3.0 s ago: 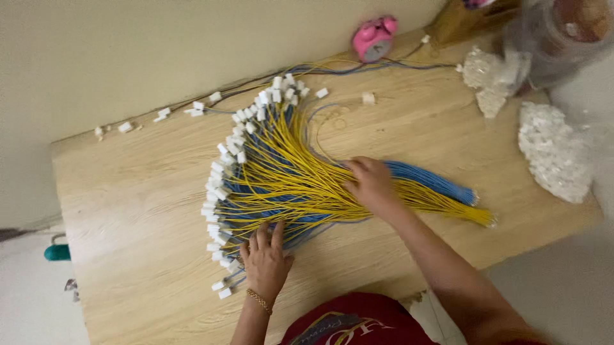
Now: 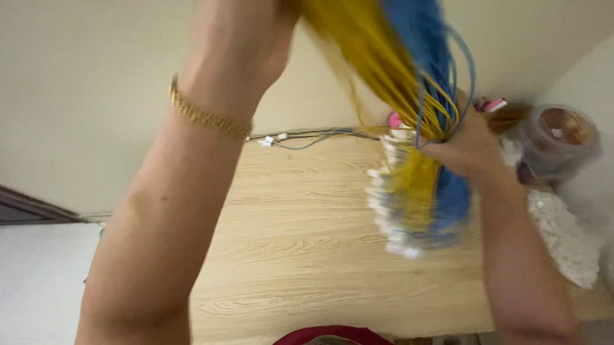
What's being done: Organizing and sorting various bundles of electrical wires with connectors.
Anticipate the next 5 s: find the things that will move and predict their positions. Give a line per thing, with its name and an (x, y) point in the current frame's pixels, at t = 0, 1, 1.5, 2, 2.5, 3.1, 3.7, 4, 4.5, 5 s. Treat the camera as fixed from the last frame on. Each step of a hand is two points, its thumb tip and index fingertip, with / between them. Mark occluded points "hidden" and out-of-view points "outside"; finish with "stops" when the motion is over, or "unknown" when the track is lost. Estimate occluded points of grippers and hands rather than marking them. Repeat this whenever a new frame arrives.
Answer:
bundle of yellow and blue wires with white connectors: (432, 120) (359, 227) (365, 224) (369, 233) (365, 235) (372, 236) (375, 233) (428, 219) (512, 187) (432, 179)
right hand: (412, 138)/(424, 103) (366, 231)/(352, 212) (375, 237)/(361, 210) (392, 239)/(373, 219) (390, 239)/(371, 219) (409, 245)/(414, 219) (401, 235)/(378, 252) (429, 193)/(388, 197) (472, 163)/(434, 151) (496, 178)/(472, 161)

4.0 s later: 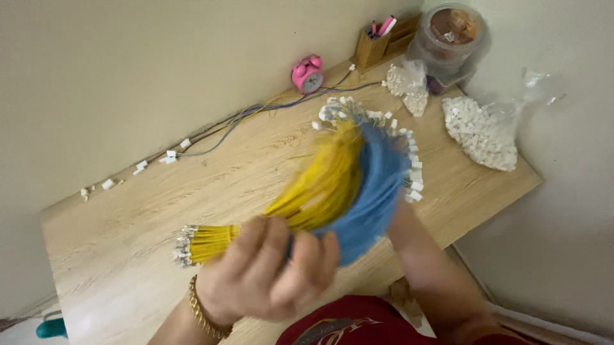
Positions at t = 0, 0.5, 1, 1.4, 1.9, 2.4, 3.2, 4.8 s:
bundle of yellow and blue wires with white connectors: (355, 182) (412, 126) (344, 140) (328, 185) (328, 205) (334, 206) (335, 221) (343, 229)
single multicolored wire harness with white connectors: (273, 105) (273, 105) (273, 105) (273, 105) (273, 105) (273, 105) (273, 105) (283, 119)
left hand: (310, 241)/(317, 229) (374, 173)/(375, 179) (213, 179)/(244, 161) (201, 233)/(228, 210) (228, 277)/(227, 246) (238, 289)/(224, 262) (191, 282)/(178, 278) unknown
right hand: (351, 151)/(317, 169) (376, 106)/(337, 108) (404, 114)/(374, 105) (354, 174)/(329, 170) (363, 229)/(364, 216) (388, 217)/(394, 212) (302, 227)/(296, 208) (339, 96)/(342, 92)

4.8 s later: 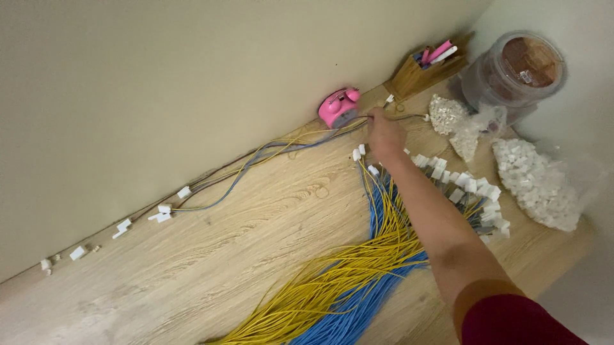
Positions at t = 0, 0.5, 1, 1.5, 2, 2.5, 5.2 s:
single multicolored wire harness with white connectors: (302, 146) (305, 163) (315, 165) (308, 169) (268, 184) (265, 331) outside
right hand: (370, 123)/(372, 119) (367, 130)/(371, 128) (346, 133)/(358, 116) (317, 159)/(329, 133) (273, 194)/(272, 155) outside (267, 241)/(273, 242)

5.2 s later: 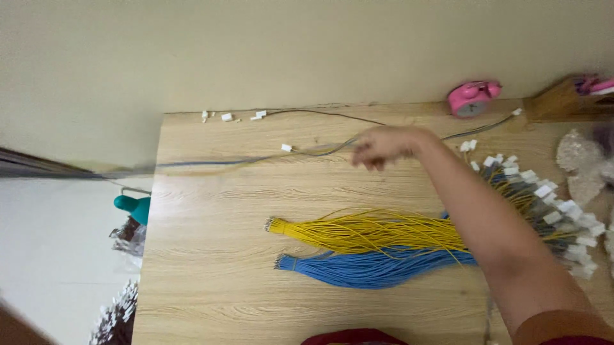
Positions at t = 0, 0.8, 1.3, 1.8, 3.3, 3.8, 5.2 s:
single multicolored wire harness with white connectors: (206, 164) (279, 173) (323, 181) (327, 182) (365, 183) (369, 180) (389, 172)
right hand: (354, 158)/(355, 165) (403, 131)/(402, 115) (500, 170)/(493, 157) (516, 137)/(510, 152) (493, 162)/(499, 152) (413, 150)/(419, 152) (327, 172)/(330, 167)

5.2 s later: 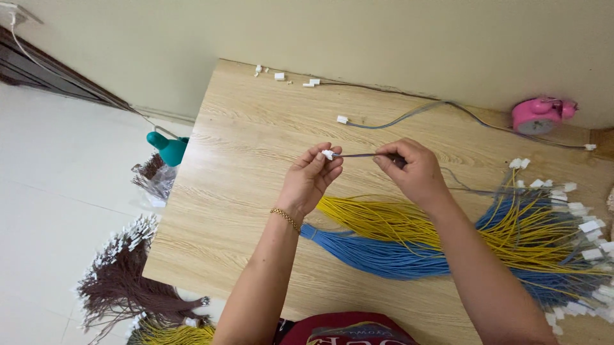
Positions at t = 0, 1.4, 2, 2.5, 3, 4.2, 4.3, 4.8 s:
single multicolored wire harness with white connectors: (441, 174) (451, 161) (453, 166) (454, 175) (454, 168) (453, 173) (453, 173) (450, 179)
left hand: (320, 152)/(328, 145) (324, 155)/(328, 143) (324, 154)/(329, 143) (324, 152)/(333, 148) (327, 157)/(329, 146) stops
right hand: (376, 160)/(380, 156) (378, 163)/(381, 156) (379, 164)/(382, 158) (380, 160)/(383, 155) (379, 168)/(384, 163) (380, 170)/(383, 164) stops

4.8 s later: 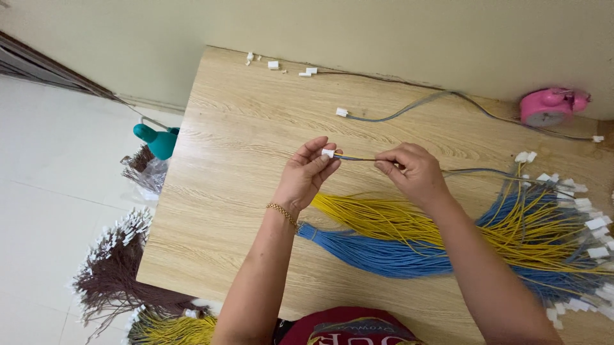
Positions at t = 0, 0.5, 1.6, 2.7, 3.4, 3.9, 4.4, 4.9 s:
single multicolored wire harness with white connectors: (451, 172) (445, 177) (440, 172) (443, 179) (442, 183) (441, 187) (439, 189) (433, 187)
left hand: (325, 154)/(326, 141) (316, 157)/(318, 151) (319, 153)/(321, 143) (323, 155)/(328, 144) (319, 155)/(326, 149) (315, 157)/(318, 153) (313, 159)/(311, 160) (299, 163)/(298, 158)
right hand: (377, 165)/(380, 160) (368, 167)/(371, 164) (349, 163)/(349, 156) (352, 168)/(351, 163) (354, 164)/(356, 157) (356, 170)/(357, 163) (358, 179)/(357, 172) (360, 212)/(357, 206)

